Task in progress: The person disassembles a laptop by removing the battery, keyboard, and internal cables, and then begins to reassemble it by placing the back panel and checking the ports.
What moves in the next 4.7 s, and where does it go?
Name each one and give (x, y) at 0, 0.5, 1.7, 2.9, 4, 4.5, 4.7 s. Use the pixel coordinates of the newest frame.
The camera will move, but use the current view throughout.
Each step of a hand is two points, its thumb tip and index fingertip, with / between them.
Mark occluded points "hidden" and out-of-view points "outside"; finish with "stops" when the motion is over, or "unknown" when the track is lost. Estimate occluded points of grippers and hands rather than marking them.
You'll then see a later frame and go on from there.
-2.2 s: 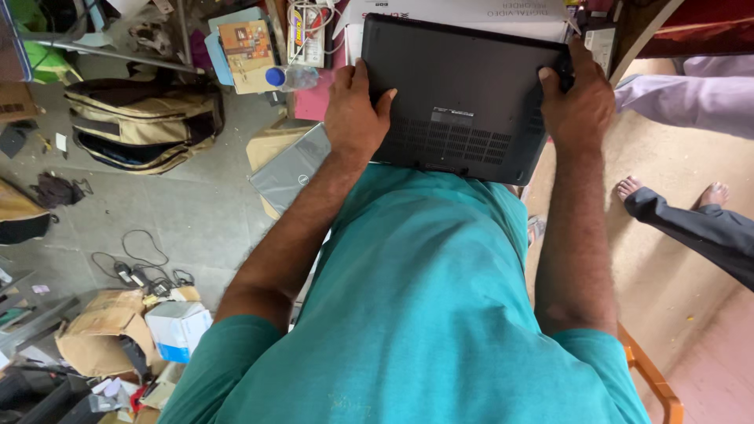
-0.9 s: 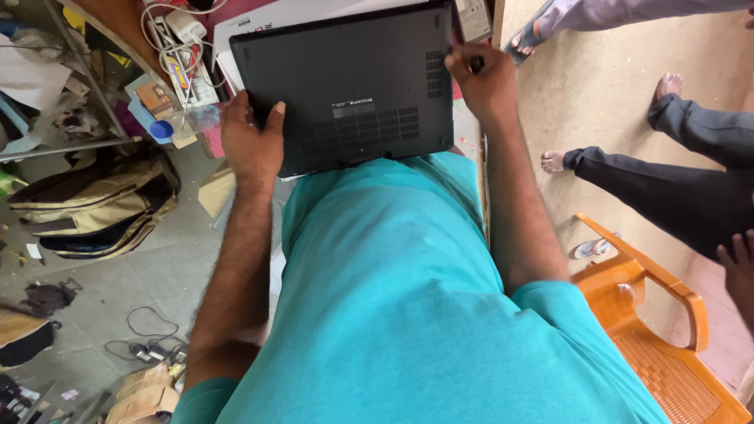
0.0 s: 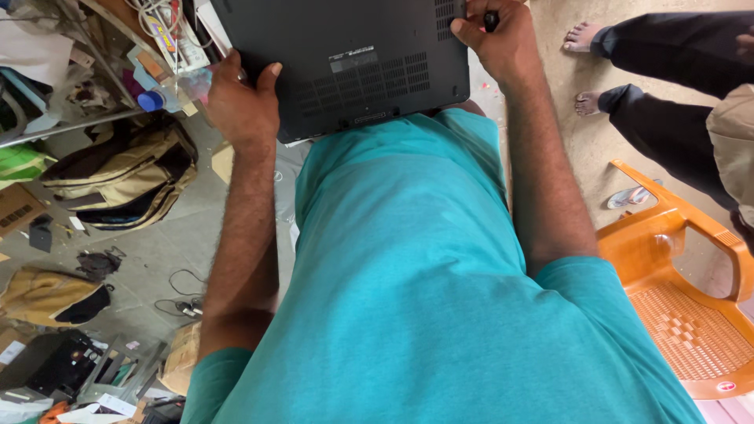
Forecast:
black laptop: (353, 49) (352, 57) (339, 44) (352, 62) (348, 61) (359, 73) (363, 77)
black-handled screwdriver: (491, 20) (484, 45) (492, 27) outside (481, 19) stops
left hand: (276, 68)/(235, 51) (247, 61)/(229, 52) (264, 71)/(251, 49) (275, 99)/(269, 82) (276, 94)/(233, 66) (283, 96)/(229, 65) (285, 96)/(235, 72)
right hand: (455, 28)/(469, 25) (458, 46)/(470, 25) (459, 29)/(472, 12) outside (452, 35)/(476, 19) (459, 40)/(478, 24) (459, 42)/(474, 19)

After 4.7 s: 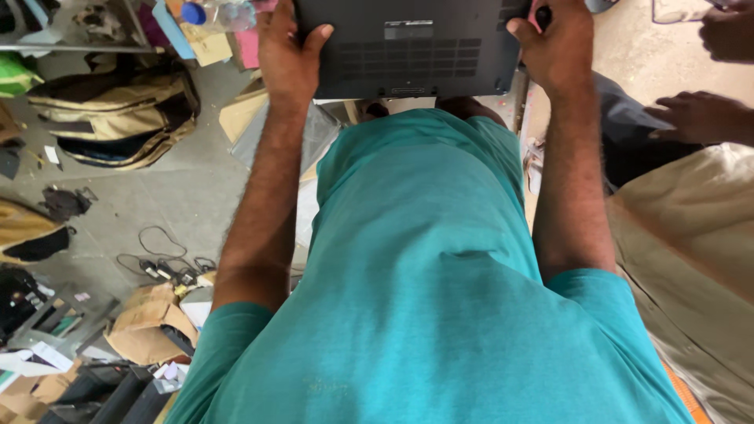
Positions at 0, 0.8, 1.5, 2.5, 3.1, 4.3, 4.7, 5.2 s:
black laptop: (412, 35) (422, 31) (422, 26) (395, 31) (389, 27) (344, 57) (374, 33) (361, 29)
black-handled screwdriver: (543, 15) (550, 26) outside (563, 41) (401, 54) (488, 39) (562, 49) (537, 24)
left hand: (329, 32)/outside (339, 43)/(303, 16) (309, 19)/(292, 5) (310, 55)/(287, 22) (322, 50)/(303, 23) (298, 94)/(215, 37) (264, 72)/(244, 32) (280, 64)/(250, 20)
right hand: (512, 31)/(533, 11) (514, 40)/outside outside (526, 31)/(540, 3) (376, 65)/(371, 15) (425, 33)/outside (506, 41)/outside (486, 9)/outside

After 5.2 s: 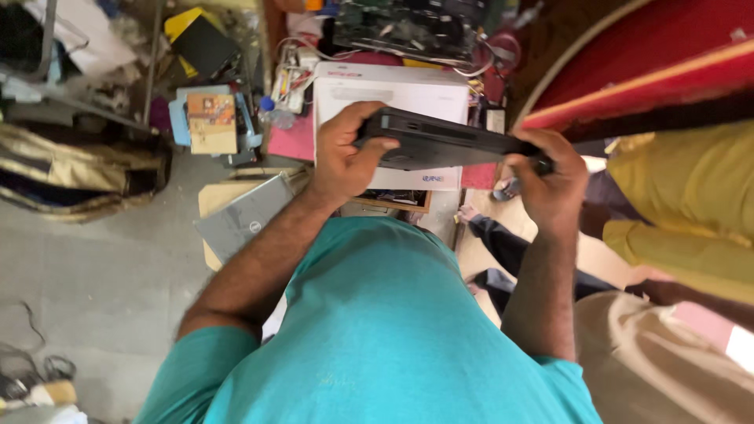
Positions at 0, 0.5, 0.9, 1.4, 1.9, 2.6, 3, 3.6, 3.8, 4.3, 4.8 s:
black laptop: (448, 140) (451, 152) (461, 156) (476, 155) (489, 163) (413, 181) (412, 175) (408, 174) (407, 174) (408, 197) (401, 201)
black-handled screwdriver: (543, 165) (532, 182) (556, 181) (584, 181) (594, 200) (516, 183) (499, 160) (488, 206) (485, 220) (477, 250) (469, 258)
left hand: (392, 143)/(390, 114) (407, 146)/(411, 121) (461, 159)/(464, 129) (403, 140)/(392, 86) (411, 120)/(407, 103) (355, 125)/(345, 106) (356, 119)/(340, 103) (348, 183)/(351, 171) (345, 189)/(351, 177) (351, 198)/(361, 181) (348, 197)/(360, 188)
right hand: (514, 152)/(527, 133) (497, 171)/(524, 145) (493, 177)/(513, 149) (538, 168)/(560, 162) (561, 182)/(576, 177) (506, 168)/(499, 172) (471, 152)/(484, 155) (470, 150)/(477, 155) (470, 155)/(477, 162) (463, 243)/(461, 240) (456, 244)/(454, 240)

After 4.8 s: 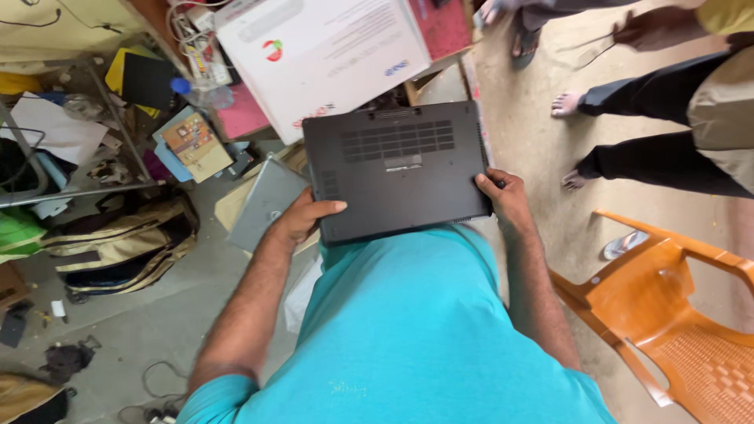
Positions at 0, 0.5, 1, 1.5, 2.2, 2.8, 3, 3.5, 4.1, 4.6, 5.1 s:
black laptop: (398, 171) (444, 124) (496, 89) (540, 76) (722, 236) hidden hidden hidden hidden hidden hidden
black-handled screwdriver: (500, 183) (541, 202) hidden hidden hidden hidden hidden hidden hidden hidden hidden
left hand: (340, 207)/(348, 187) (371, 168)/(379, 155) (409, 119)/(418, 103) (484, 120)/(487, 101) (381, 163)/(374, 146) (320, 234)/(307, 231) (288, 291)/(280, 291) (270, 297)/(264, 296) (284, 313)/(278, 314) (321, 365)/(318, 368) (276, 365)/(273, 362)
right hand: (478, 178)/(475, 173) (531, 190)/(520, 197) (448, 319)/(448, 318) (448, 289)/(444, 291) (479, 277)/(475, 284) (457, 260)/(467, 268) (428, 235)/(443, 243) (336, 261)/(348, 256) (366, 226)/(379, 227) (331, 241)/(348, 247) (364, 281)/(375, 289)

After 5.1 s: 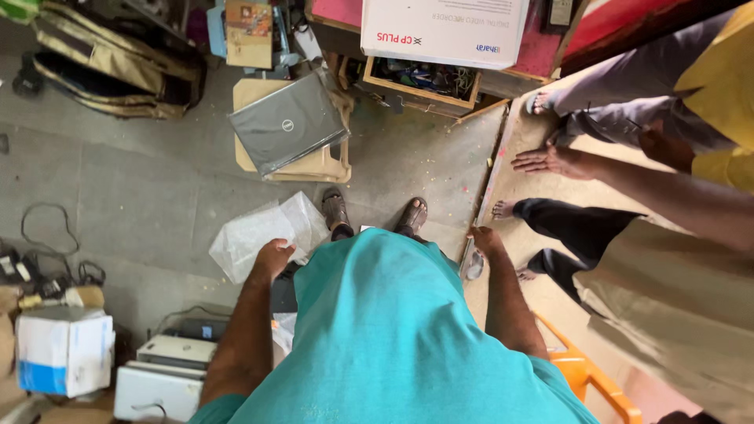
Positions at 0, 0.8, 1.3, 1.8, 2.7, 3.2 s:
white CP Plus box: (443, 26) (443, 26) (443, 26) (443, 26) outside (476, 59)
left hand: (298, 243)/(288, 240) (267, 215)/(258, 210) (292, 234)/(279, 228) (327, 215)/(314, 215) (385, 33)/(374, 18) (383, 73)/(373, 49)
right hand: (463, 215)/(457, 229) (451, 260)/(443, 270) (482, 248)/(476, 260) (510, 222)/(512, 238) (515, 47)/(520, 41) (497, 103)/(504, 96)

